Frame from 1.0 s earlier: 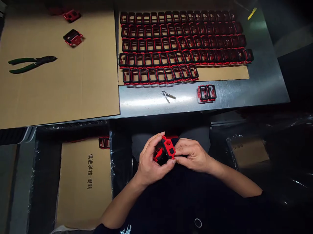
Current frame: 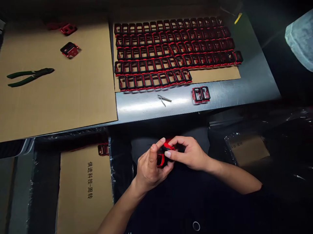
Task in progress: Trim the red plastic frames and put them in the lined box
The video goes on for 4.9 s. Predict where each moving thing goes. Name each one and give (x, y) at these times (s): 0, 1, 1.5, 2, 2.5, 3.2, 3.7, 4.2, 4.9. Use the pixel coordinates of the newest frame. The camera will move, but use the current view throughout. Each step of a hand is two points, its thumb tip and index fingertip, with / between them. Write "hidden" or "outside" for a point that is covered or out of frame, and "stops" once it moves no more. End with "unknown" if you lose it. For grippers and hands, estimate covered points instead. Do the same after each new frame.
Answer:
red and black plastic frame: (168, 149) (171, 157) (168, 155) (167, 152) (163, 154) (150, 157) (167, 159) stops
red and black plastic frame: (160, 160) (159, 166) (157, 159) (156, 158) (155, 160) (141, 164) (156, 164) stops
silver nail clipper: (164, 99) (164, 99) (164, 99) (164, 99) (164, 99) (165, 100) (177, 162) (176, 159) (177, 159)
left hand: (169, 156)/(153, 147) (173, 166)/(154, 151) (177, 169)/(148, 136) (174, 162)/(156, 138) (159, 169)/(166, 142) (153, 176)/(145, 142) (168, 167)/(164, 146) (169, 166)/(163, 145) (168, 164)/(163, 145)
right hand: (164, 155)/(165, 151) (176, 158)/(170, 151) (175, 157)/(165, 153) (174, 155)/(166, 148) (171, 157)/(165, 160) (167, 104)/(169, 99) (181, 166)/(176, 162) (178, 167)/(175, 166) (179, 168)/(175, 166)

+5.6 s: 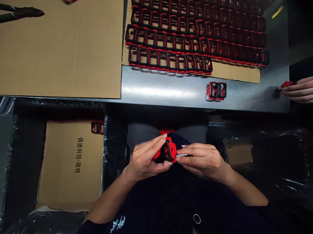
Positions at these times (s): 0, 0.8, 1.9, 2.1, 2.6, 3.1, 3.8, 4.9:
red and black plastic frame: (170, 150) (155, 153) (162, 157) (163, 157) (165, 160) (159, 152) (163, 147) (165, 143)
red and black plastic frame: (157, 155) (145, 161) (154, 164) (154, 165) (155, 167) (149, 157) (154, 154) (147, 147)
silver nail clipper: (182, 155) (178, 91) stops
left hand: (168, 156)/(169, 137) (164, 163)/(145, 146) (169, 167)/(164, 151) (170, 169)/(164, 152) (170, 172)/(165, 155) (166, 169)/(156, 146) (169, 164)/(158, 142) (161, 150)/(156, 144)
right hand: (180, 162)/(177, 161) (181, 102)/(180, 96) (169, 154)/(171, 163) (171, 157)/(168, 163) (172, 160)/(174, 167) (176, 150)/(168, 150) (167, 164)/(162, 147) (171, 140)/(160, 142)

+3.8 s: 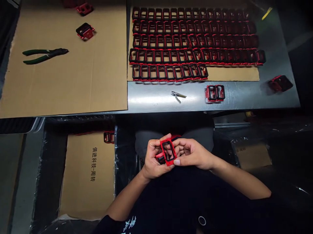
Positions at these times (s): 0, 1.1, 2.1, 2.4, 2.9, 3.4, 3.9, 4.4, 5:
red and black plastic frame: (168, 151) (170, 147) (100, 137) stops
red and black plastic frame: (160, 158) (153, 151) (130, 141) (174, 137) (176, 146) (174, 148) (173, 146) stops
left hand: (175, 167)/(163, 146) (166, 153)/(162, 149) (125, 131)/(129, 130) (171, 131)/(173, 125) (171, 157)/(174, 132) (175, 165)/(173, 134) (174, 160)/(171, 132) stops
right hand: (172, 167)/(167, 151) (175, 143)/(164, 146) (167, 151)/(164, 142) (174, 150)/(174, 142) (177, 157)/(177, 151) (176, 157)/(176, 154) (174, 158)/(173, 150) (173, 158)/(172, 149) (175, 161)/(171, 149)

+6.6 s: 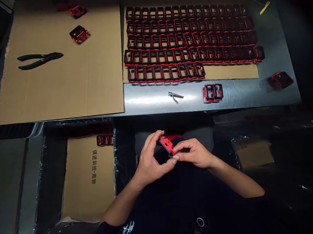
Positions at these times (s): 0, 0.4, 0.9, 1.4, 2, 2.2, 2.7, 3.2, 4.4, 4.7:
red and black plastic frame: (167, 146) (168, 147) (169, 148) (170, 148) (171, 146) (167, 151) (174, 153) (172, 146) (166, 150) (158, 152)
left hand: (173, 157)/(162, 130) (174, 155)/(164, 132) (176, 155)/(156, 135) (176, 156)/(155, 135) (174, 154)/(156, 139) (173, 153)/(156, 151) (181, 163)/(155, 144) (173, 163)/(170, 134) (175, 166)/(160, 137) (168, 168)/(153, 136)
right hand: (172, 159)/(171, 155) (171, 158)/(170, 157) (168, 158)/(167, 142) (166, 155)/(167, 146) (168, 153)/(168, 148) (172, 155)/(167, 148) (176, 153)/(170, 150) (173, 153)/(168, 153) (171, 156)/(171, 156) (174, 105)/(179, 94)

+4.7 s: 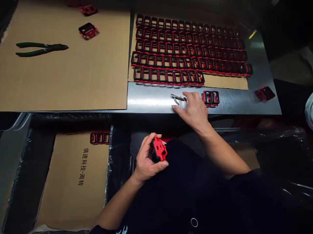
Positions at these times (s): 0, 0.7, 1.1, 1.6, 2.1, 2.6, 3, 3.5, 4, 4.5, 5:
red and black plastic frame: (159, 149) (178, 155) (177, 156) (177, 156) (175, 156) (165, 155) (161, 156) (167, 158) (166, 150) (167, 147) (166, 145)
silver nail clipper: (178, 98) (188, 157) (188, 158) (188, 159) (187, 161) (183, 126) (173, 95) stops
left hand: (167, 165)/(155, 134) (185, 175)/(177, 143) (185, 175)/(176, 142) (185, 176)/(177, 143) (184, 176)/(174, 143) (173, 171)/(158, 146) (171, 170)/(154, 150) (175, 167)/(164, 151) (171, 169)/(162, 143) (173, 163)/(163, 140) (157, 160)/(157, 140)
right hand: (175, 107)/(180, 98) (187, 166)/(183, 165) (187, 165)/(184, 166) (188, 167)/(185, 167) (186, 168)/(184, 168) (184, 130)/(184, 126) (177, 110)/(175, 109) (171, 154)/(167, 158) (173, 157)/(167, 158) (173, 154)/(169, 150) (170, 153)/(168, 143)

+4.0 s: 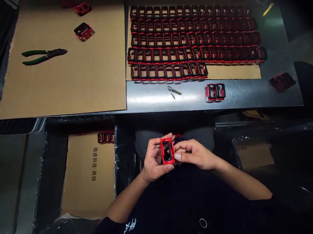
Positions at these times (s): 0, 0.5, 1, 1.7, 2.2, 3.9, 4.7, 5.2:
red and black plastic frame: (167, 150) (168, 147) (166, 144) (96, 141) (96, 140) hidden hidden (90, 143)
pair of red and black plastic frames: (215, 92) (215, 92) (215, 92) (215, 92) (215, 92) (215, 92) (213, 91) (183, 126)
left hand: (173, 170)/(163, 143) (175, 163)/(164, 140) (157, 160)/(157, 140) (95, 138)/(91, 139) (109, 132)/(96, 133) (108, 122)/(98, 121) (182, 134)/(188, 128) (182, 119)/(179, 116)
right hand: (173, 158)/(168, 158) (174, 154)/(171, 149) (172, 153)/(169, 142) (175, 144)/(172, 140) (171, 145)/(169, 140) (170, 143)/(167, 140) (206, 94)/(221, 84) (178, 144)/(192, 116)

